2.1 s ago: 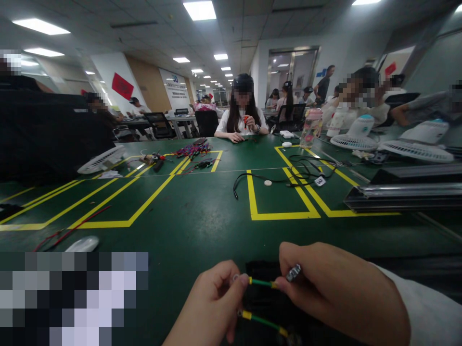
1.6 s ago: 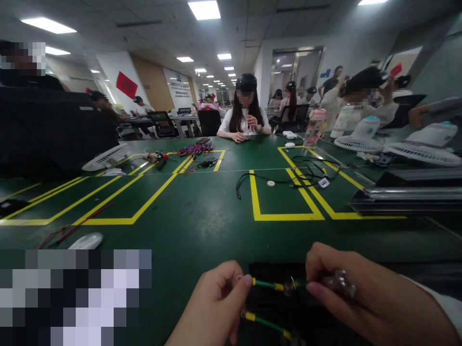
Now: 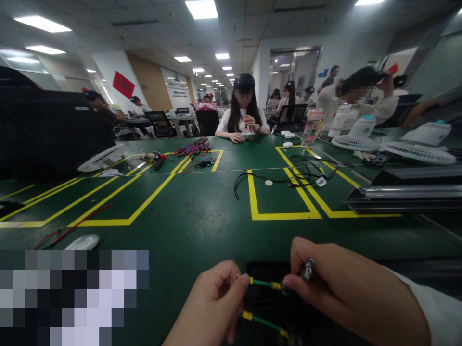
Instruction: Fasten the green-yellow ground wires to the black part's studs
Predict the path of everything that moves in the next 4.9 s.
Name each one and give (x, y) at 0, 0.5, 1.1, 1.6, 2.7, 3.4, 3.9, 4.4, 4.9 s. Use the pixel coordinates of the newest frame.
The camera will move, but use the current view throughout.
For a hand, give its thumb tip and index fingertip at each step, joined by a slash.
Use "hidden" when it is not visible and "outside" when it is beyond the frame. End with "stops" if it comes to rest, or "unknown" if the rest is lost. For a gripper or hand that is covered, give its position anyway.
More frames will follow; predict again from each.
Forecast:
silver open-end wrench: (305, 272) (299, 272) (305, 279) (299, 251) (300, 272) (312, 280) (316, 284) (324, 270) (319, 261)
right hand: (289, 273)/(299, 282) (287, 277)/(299, 285) (293, 276)/(299, 283) (276, 256)/(295, 269) (291, 272)/(299, 281) (305, 281)/(306, 288) (307, 286)/(307, 294) (311, 271)/(314, 286) (307, 264)/(317, 272)

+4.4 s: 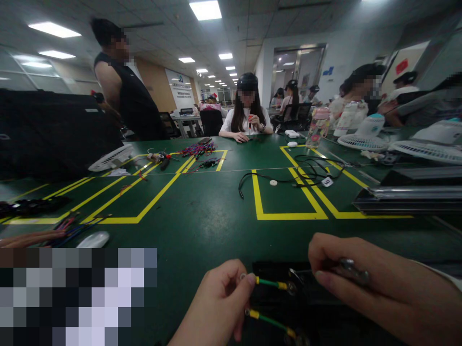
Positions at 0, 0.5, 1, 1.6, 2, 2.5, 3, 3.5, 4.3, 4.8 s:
silver open-end wrench: (334, 271) (329, 262) (309, 264) (303, 271) (311, 282) (329, 278) (325, 281) (327, 261) (298, 264) (303, 278)
right hand: (320, 272)/(324, 287) (316, 265)/(326, 273) (293, 265)/(307, 278) (294, 274)/(301, 285) (298, 283)/(303, 290) (318, 278)/(321, 288) (319, 282)/(318, 295) (316, 268)/(322, 279) (288, 266)/(299, 278) (295, 276)/(299, 284)

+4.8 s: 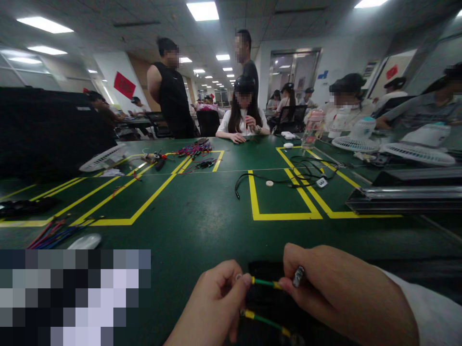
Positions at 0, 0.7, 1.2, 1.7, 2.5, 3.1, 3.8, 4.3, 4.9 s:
silver open-end wrench: (297, 277) (318, 274) (317, 278) (321, 286) (311, 264) (296, 266) (303, 272) (305, 272) (304, 249)
right hand: (289, 275)/(293, 283) (310, 275)/(312, 288) (309, 279)/(312, 293) (314, 290)/(313, 300) (292, 267)/(304, 278) (286, 271)/(294, 279) (296, 276)/(298, 285) (295, 277)/(300, 287) (292, 254)/(303, 268)

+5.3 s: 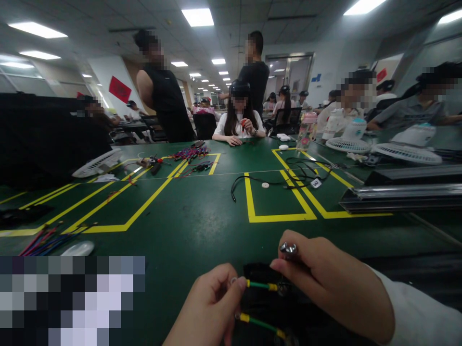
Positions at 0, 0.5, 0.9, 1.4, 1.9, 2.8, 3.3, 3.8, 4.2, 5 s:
silver open-end wrench: (288, 253) (288, 254) (287, 262) (311, 256) (306, 277) (327, 244) (323, 247) (309, 257) (308, 263) (317, 247)
right hand: (277, 259)/(287, 270) (276, 259)/(286, 271) (279, 267)/(287, 278) (297, 259)/(304, 272) (297, 280)/(301, 290) (324, 233)/(308, 243) (312, 251)/(320, 251) (294, 256)/(305, 259) (293, 265)/(305, 268) (305, 239)/(314, 241)

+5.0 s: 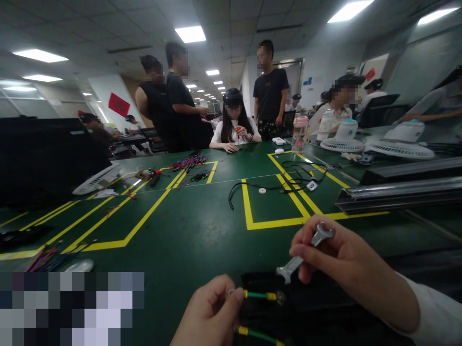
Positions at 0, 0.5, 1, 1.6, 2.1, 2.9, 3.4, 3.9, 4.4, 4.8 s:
silver open-end wrench: (305, 253) (304, 281) (303, 281) (301, 271) (282, 271) (286, 281) (302, 281) (301, 288) (303, 292) (307, 267)
right hand: (293, 245)/(302, 247) (293, 281)/(294, 288) (295, 283)/(293, 291) (288, 275)/(293, 277) (277, 276)/(279, 281) (284, 288)/(280, 296) (296, 285)/(291, 290) (294, 293)/(292, 305) (297, 292)/(294, 310) (296, 277)/(293, 283)

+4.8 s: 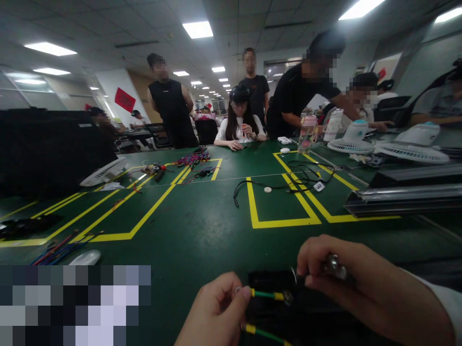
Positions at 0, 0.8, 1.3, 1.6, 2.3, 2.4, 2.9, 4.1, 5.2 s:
silver open-end wrench: (322, 269) (295, 280) (297, 289) (300, 285) (291, 262) (290, 263) (295, 274) (317, 281) (319, 287)
right hand: (311, 279)/(307, 285) (292, 287)/(292, 295) (298, 295)/(294, 304) (296, 288)/(296, 296) (283, 270)/(292, 278) (282, 271)/(290, 279) (291, 282)/(294, 291) (316, 285)/(310, 288) (317, 290)/(310, 296)

